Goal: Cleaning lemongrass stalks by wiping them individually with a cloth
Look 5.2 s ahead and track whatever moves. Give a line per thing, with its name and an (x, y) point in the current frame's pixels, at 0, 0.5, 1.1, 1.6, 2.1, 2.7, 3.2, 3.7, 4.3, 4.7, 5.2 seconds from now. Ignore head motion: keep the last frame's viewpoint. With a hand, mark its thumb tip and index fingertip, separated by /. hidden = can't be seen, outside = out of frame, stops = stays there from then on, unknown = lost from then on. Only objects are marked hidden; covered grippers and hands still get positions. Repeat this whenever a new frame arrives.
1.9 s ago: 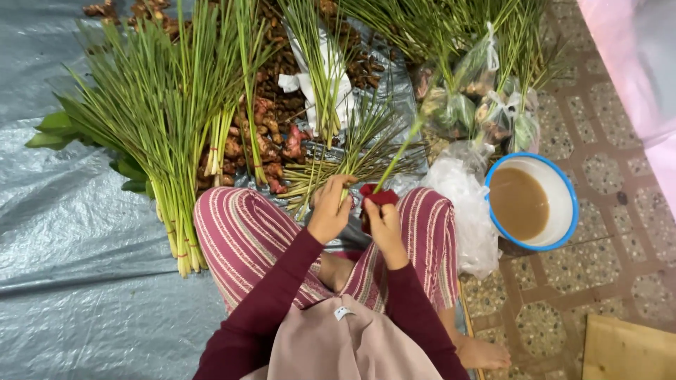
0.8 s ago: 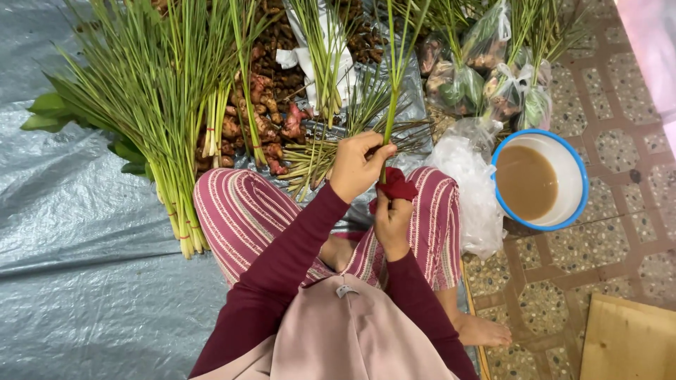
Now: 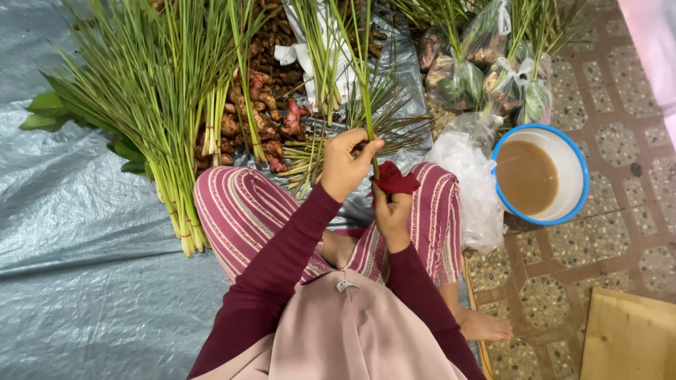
red cloth: (393, 180) (393, 185) (398, 188) (404, 186) (390, 188) (383, 192) (393, 183) (393, 185) (400, 181) (397, 183) (395, 186)
lemongrass stalk: (365, 93) (379, 101) (395, 106) (403, 100) (387, 92) (371, 90) (323, 93) (326, 92) (372, 93) (368, 83) (403, 93)
left hand: (380, 141)/(378, 147) (386, 149)/(385, 156) (395, 169)/(393, 174) (399, 166)/(395, 174) (385, 153)/(381, 166) (377, 138)/(381, 148) (362, 136)/(367, 142) (364, 140)/(364, 143) (396, 159)/(391, 164) (389, 122)/(387, 136) (404, 149)/(398, 162)
right hand: (373, 184)/(371, 191) (372, 188)/(375, 191) (380, 191)/(380, 194) (376, 189)/(376, 197) (370, 197)/(371, 199) (366, 200)/(365, 200) (391, 180)/(387, 195) (366, 185)/(370, 181) (386, 187)/(383, 193) (379, 191)/(378, 194) (392, 185)/(382, 206)

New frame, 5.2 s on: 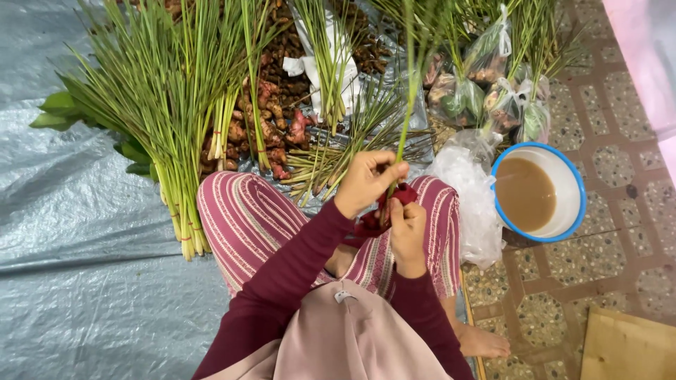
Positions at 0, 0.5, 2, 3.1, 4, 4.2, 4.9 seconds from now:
red cloth: (397, 199) (395, 204) (393, 203) (397, 199) (399, 192) (389, 196) (371, 211)
lemongrass stalk: (409, 111) (412, 119) (411, 119) (386, 96) (385, 109) (372, 104) (371, 119)
left hand: (408, 164)/(401, 176) (407, 171)/(403, 182) (405, 177)/(398, 190) (396, 147)/(390, 159) (395, 162)/(391, 171) (385, 151)/(383, 162) (374, 160)/(376, 172)
right hand: (394, 198)/(384, 218) (383, 209)/(379, 218) (387, 204)/(382, 207) (371, 208)/(374, 221) (382, 199)/(380, 210) (368, 197)/(373, 208) (351, 216)/(361, 235)

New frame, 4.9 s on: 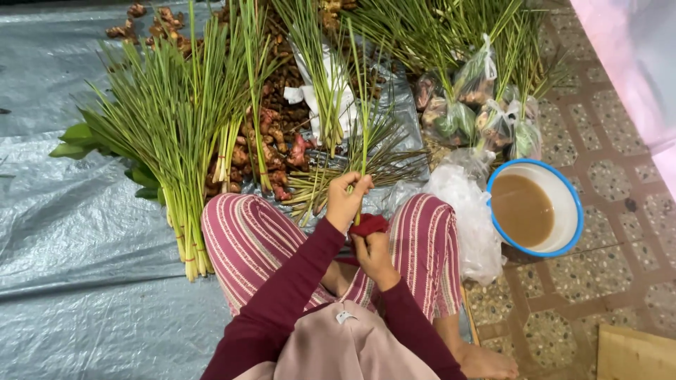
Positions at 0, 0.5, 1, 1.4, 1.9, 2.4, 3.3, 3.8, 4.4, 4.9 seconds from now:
red cloth: (369, 225) (365, 227) (376, 216) (372, 209) (379, 207) (386, 207) (360, 219) (383, 215) (393, 196) (407, 185)
lemongrass stalk: (364, 137) (382, 143) (403, 153) (389, 140) (385, 153) (405, 167) (365, 169) (396, 197) (388, 201) (313, 157)
left hand: (369, 176)/(371, 187) (373, 192)/(369, 200) (365, 209)/(357, 187) (355, 214)/(357, 210) (371, 220)/(370, 213) (374, 233)/(374, 228) (347, 234)/(344, 232) (357, 261)/(353, 258) (316, 277)/(322, 280) (306, 242)/(302, 240)
right hand: (349, 230)/(360, 249) (349, 237)/(351, 244) (372, 212)/(369, 213) (362, 204)/(361, 209) (372, 197)/(372, 210) (389, 193)/(386, 204) (350, 213)/(353, 224) (394, 196)/(390, 204) (409, 175)/(406, 177) (422, 166)/(416, 171)

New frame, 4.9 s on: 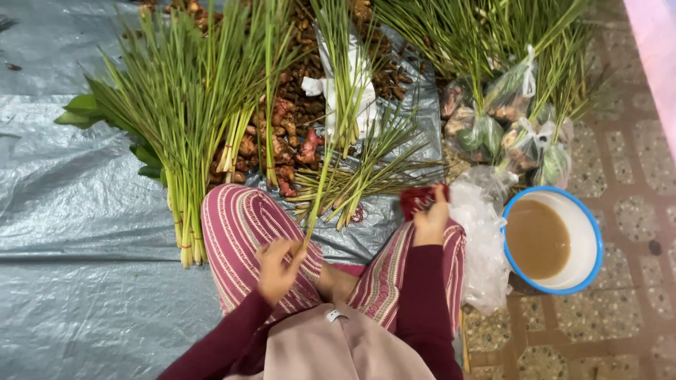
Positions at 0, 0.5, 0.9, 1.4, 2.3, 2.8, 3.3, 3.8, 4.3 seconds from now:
red cloth: (420, 201) (409, 201) (409, 193) (404, 197) (406, 197) (407, 203) (393, 218) (389, 207) (388, 205)
lemongrass stalk: (326, 164) (358, 88) (356, 86) (349, 88) hidden hidden hidden hidden hidden
left hand: (307, 253)/(303, 250) (349, 139)/(345, 133) (345, 123)/(342, 119) (339, 125)/(334, 122) (362, 177)/(365, 184) (352, 230)/(350, 225) (330, 213)/(329, 211) (334, 222)/(330, 217) (344, 217)/(345, 210)
right hand: (439, 184)/(432, 187) (424, 182)/(421, 189) (420, 177)/(417, 184) (416, 178)/(414, 186) (418, 178)/(414, 185) (418, 182)/(417, 187) (422, 204)/(413, 199) (386, 202)/(386, 211) (371, 208)/(369, 203)

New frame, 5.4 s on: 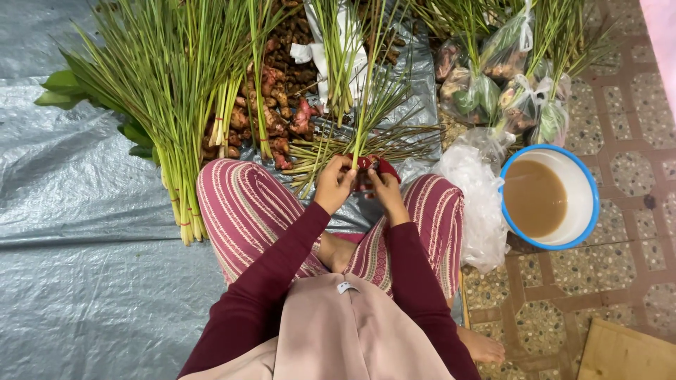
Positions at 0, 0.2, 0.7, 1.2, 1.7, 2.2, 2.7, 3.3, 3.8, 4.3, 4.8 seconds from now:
red cloth: (375, 171) (364, 185) (360, 189) (368, 178) (367, 178) (374, 174) (367, 173) (369, 178) (369, 174) (368, 183) (360, 198)
lemongrass stalk: (365, 100) (374, 103) (374, 99) (365, 98) (388, 101) (396, 104) (414, 109) (413, 115) (417, 101) (386, 98) (363, 103)
left hand: (354, 168)/(355, 166) (356, 168)/(354, 166) (361, 164)/(361, 162) (353, 167)/(353, 166) (353, 174)/(354, 171) (359, 177)/(359, 172) (360, 181)/(360, 180) (363, 187)/(363, 187) (369, 187)/(368, 191) (369, 155)/(373, 156) (371, 163)/(373, 165)
right hand: (364, 170)/(365, 179) (366, 172)/(365, 177) (365, 176)/(364, 163) (393, 168)/(387, 171) (380, 175)/(380, 163) (387, 170)/(386, 162) (373, 174)/(374, 163) (380, 165)/(374, 171) (383, 167)/(376, 176) (374, 171)/(370, 182) (368, 186)/(365, 201)

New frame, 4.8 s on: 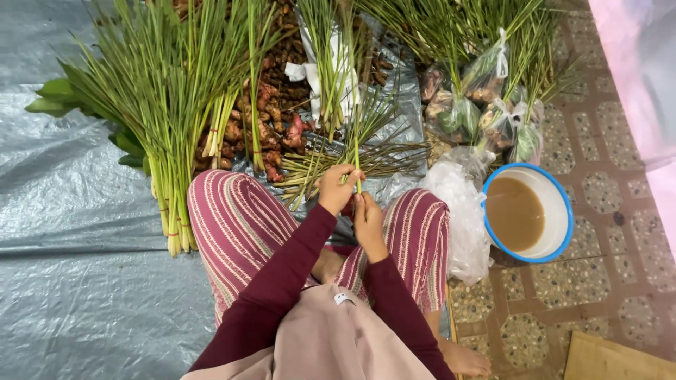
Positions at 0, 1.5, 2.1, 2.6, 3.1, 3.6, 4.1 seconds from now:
red cloth: (351, 206) (333, 217) (358, 212) (341, 210) (355, 209) (341, 206) (343, 215)
lemongrass stalk: (355, 116) (327, 117) (395, 126) (335, 128) (357, 132) (337, 125) (310, 98)
left hand: (362, 172)/(364, 175) (336, 155)/(337, 165) (371, 184)/(367, 182) (345, 168)/(344, 174) (358, 180)/(350, 181) (345, 175)/(339, 181) (322, 143)/(312, 152)
right hand: (359, 195)/(356, 209) (341, 211)/(338, 223) (369, 196)/(359, 200) (348, 203)/(342, 214) (364, 193)/(348, 192) (345, 202)/(340, 208) (353, 205)/(348, 211)

